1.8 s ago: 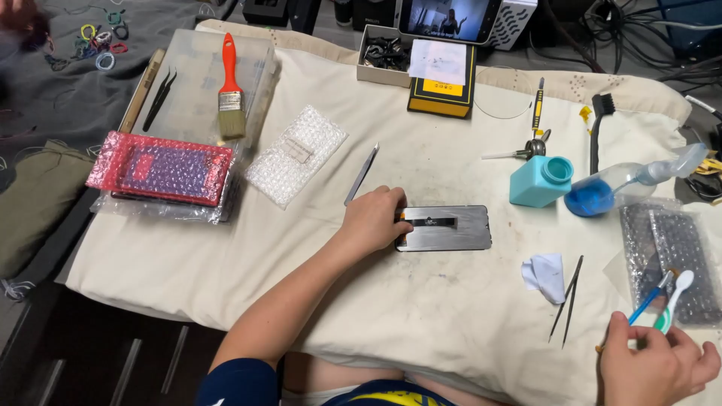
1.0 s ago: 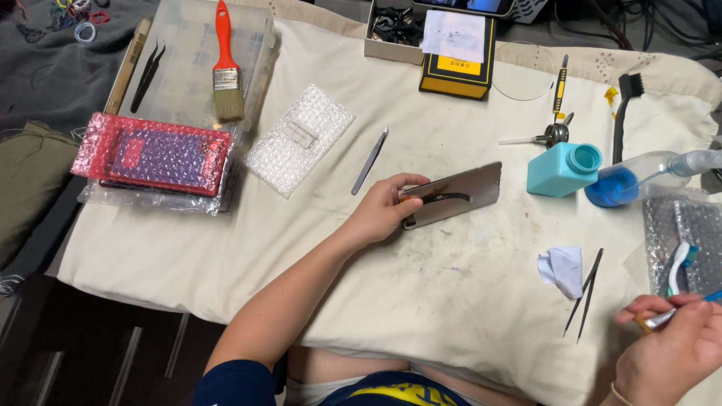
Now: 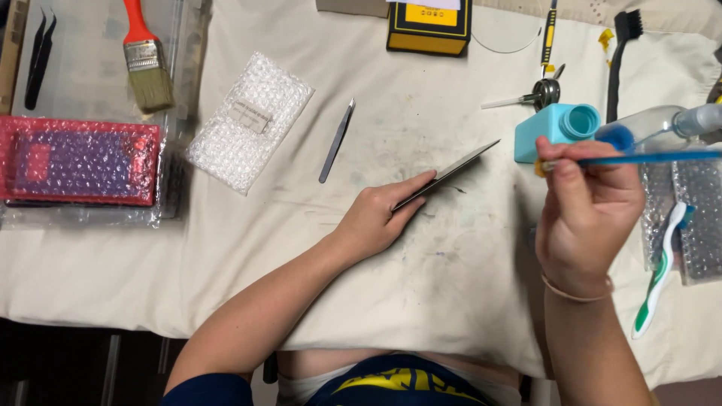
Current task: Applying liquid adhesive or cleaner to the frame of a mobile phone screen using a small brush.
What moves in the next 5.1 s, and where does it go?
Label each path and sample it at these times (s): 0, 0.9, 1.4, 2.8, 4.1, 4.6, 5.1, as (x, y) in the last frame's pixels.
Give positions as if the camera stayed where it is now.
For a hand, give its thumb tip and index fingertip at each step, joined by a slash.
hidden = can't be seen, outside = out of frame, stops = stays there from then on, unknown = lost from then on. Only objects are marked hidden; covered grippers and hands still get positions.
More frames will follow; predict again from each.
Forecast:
small blue double-ended brush: (660, 157) (494, 253) (485, 261) (496, 253) (508, 238) (522, 224) (527, 221)
left hand: (419, 201)/(433, 173) (411, 204)/(429, 171) (414, 204)/(431, 175) (412, 211)/(434, 187) stops
right hand: (563, 158)/(572, 155) (410, 215)/(414, 210) (400, 222)/(400, 218) (411, 219)/(410, 216) (430, 203)/(429, 199) (442, 193)/(441, 191) (450, 189)/(445, 188)

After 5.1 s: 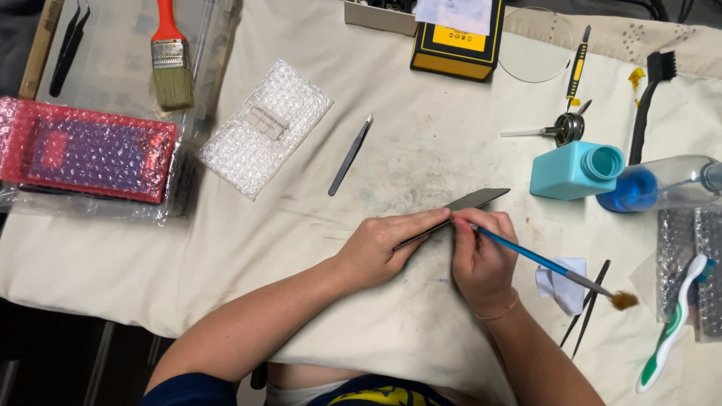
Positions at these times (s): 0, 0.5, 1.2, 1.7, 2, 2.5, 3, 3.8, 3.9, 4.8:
small blue double-ended brush: (538, 259) (549, 253) (554, 252) (550, 259) (561, 251) (585, 237) (590, 234) (609, 220) (609, 219) (603, 223)
right hand: (461, 216)/(456, 214) (466, 213)/(461, 212) (473, 211)/(467, 207) (471, 213)/(468, 210) (478, 208)/(475, 207) (490, 201)/(483, 202) (496, 196)/(487, 199) (523, 190)/(514, 191) (524, 187)/(514, 189) (507, 190)/(499, 193)

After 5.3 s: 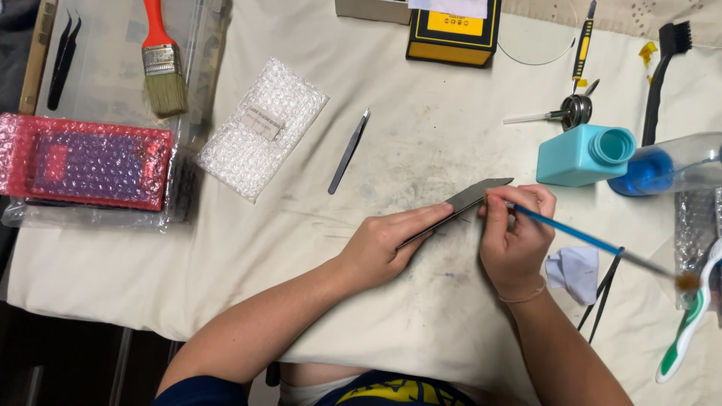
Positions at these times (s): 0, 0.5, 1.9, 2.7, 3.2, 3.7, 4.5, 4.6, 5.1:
small blue double-ended brush: (581, 236) (575, 230) (512, 272) (482, 299) (469, 314) (471, 307) (492, 287) (494, 287) (512, 271)
left hand: (428, 228)/(451, 208) (427, 230)/(449, 210) (427, 232)/(447, 206) (428, 233)/(447, 206) (433, 237)/(434, 179) (431, 232)/(449, 201) (427, 234)/(449, 207) stops
right hand: (493, 194)/(488, 194) (488, 196)/(479, 197) (429, 235)/(428, 232) (408, 251)/(406, 245) (402, 260)/(398, 248) (404, 256)/(401, 247) (416, 244)/(414, 239) (417, 245)/(415, 240) (430, 235)/(426, 231)

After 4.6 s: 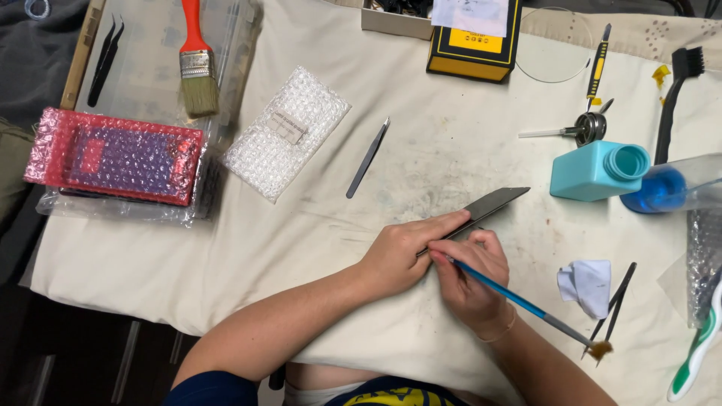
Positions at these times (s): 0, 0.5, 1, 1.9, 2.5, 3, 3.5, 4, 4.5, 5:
small blue double-ended brush: (509, 294) (528, 280) (538, 289) (580, 270) (598, 254) (619, 235) (633, 225) (636, 229) (618, 239) (592, 252)
right hand: (434, 251)/(432, 246) (446, 241)/(443, 238) (460, 235)/(457, 230) (494, 222)/(488, 217) (513, 205)/(505, 204) (535, 194)/(525, 195) (552, 192)/(538, 193) (555, 195)/(539, 195) (537, 200)/(523, 203) (505, 211)/(496, 210)

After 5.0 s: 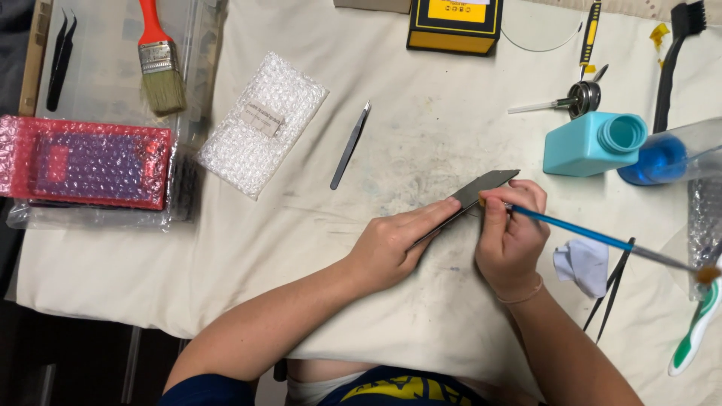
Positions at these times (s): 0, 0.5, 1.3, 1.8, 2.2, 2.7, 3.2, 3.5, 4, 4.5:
small blue double-ended brush: (587, 232) (548, 252) (519, 273) (482, 301) (490, 293) (503, 281) (520, 271) (525, 274) (562, 247) (594, 222)
left hand: (434, 227)/(458, 206) (431, 226)/(453, 203) (429, 228)/(447, 197) (431, 231)/(432, 171) (435, 231)/(440, 177) (430, 231)/(448, 193) (432, 225)/(452, 199) stops
right hand: (495, 193)/(485, 193) (459, 212)/(456, 213) (432, 229)/(430, 222) (405, 252)/(402, 242) (410, 248)/(404, 237) (423, 238)/(419, 229) (438, 225)/(435, 218) (443, 224)/(440, 219) (471, 201)/(465, 202) (504, 179)/(495, 177)

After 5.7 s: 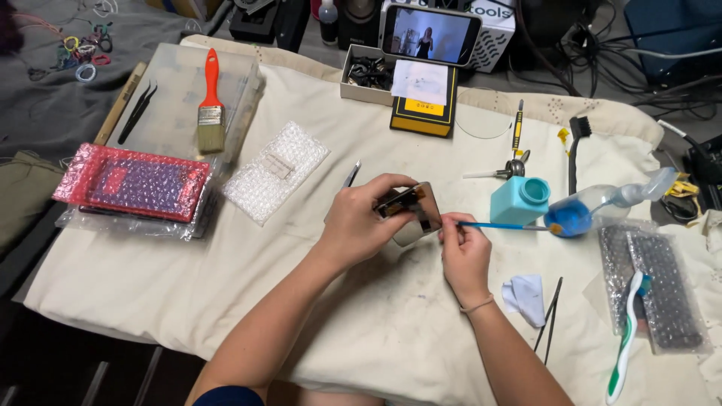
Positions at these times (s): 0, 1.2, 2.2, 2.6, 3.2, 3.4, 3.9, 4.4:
small blue double-ended brush: (499, 226) (534, 191) (511, 238) (505, 250) (496, 264) (514, 249) (518, 243) (533, 225)
left hand: (410, 213)/(415, 184) (431, 204)/(440, 178) (428, 208)/(440, 181) (431, 207)/(443, 182) (432, 208)/(446, 183) stops
right hand: (450, 219)/(443, 219) (456, 182)/(441, 190) (424, 215)/(414, 219) (420, 223)/(412, 223) (411, 228)/(405, 227) (431, 215)/(422, 216) (436, 211)/(427, 212) (450, 200)/(437, 205)

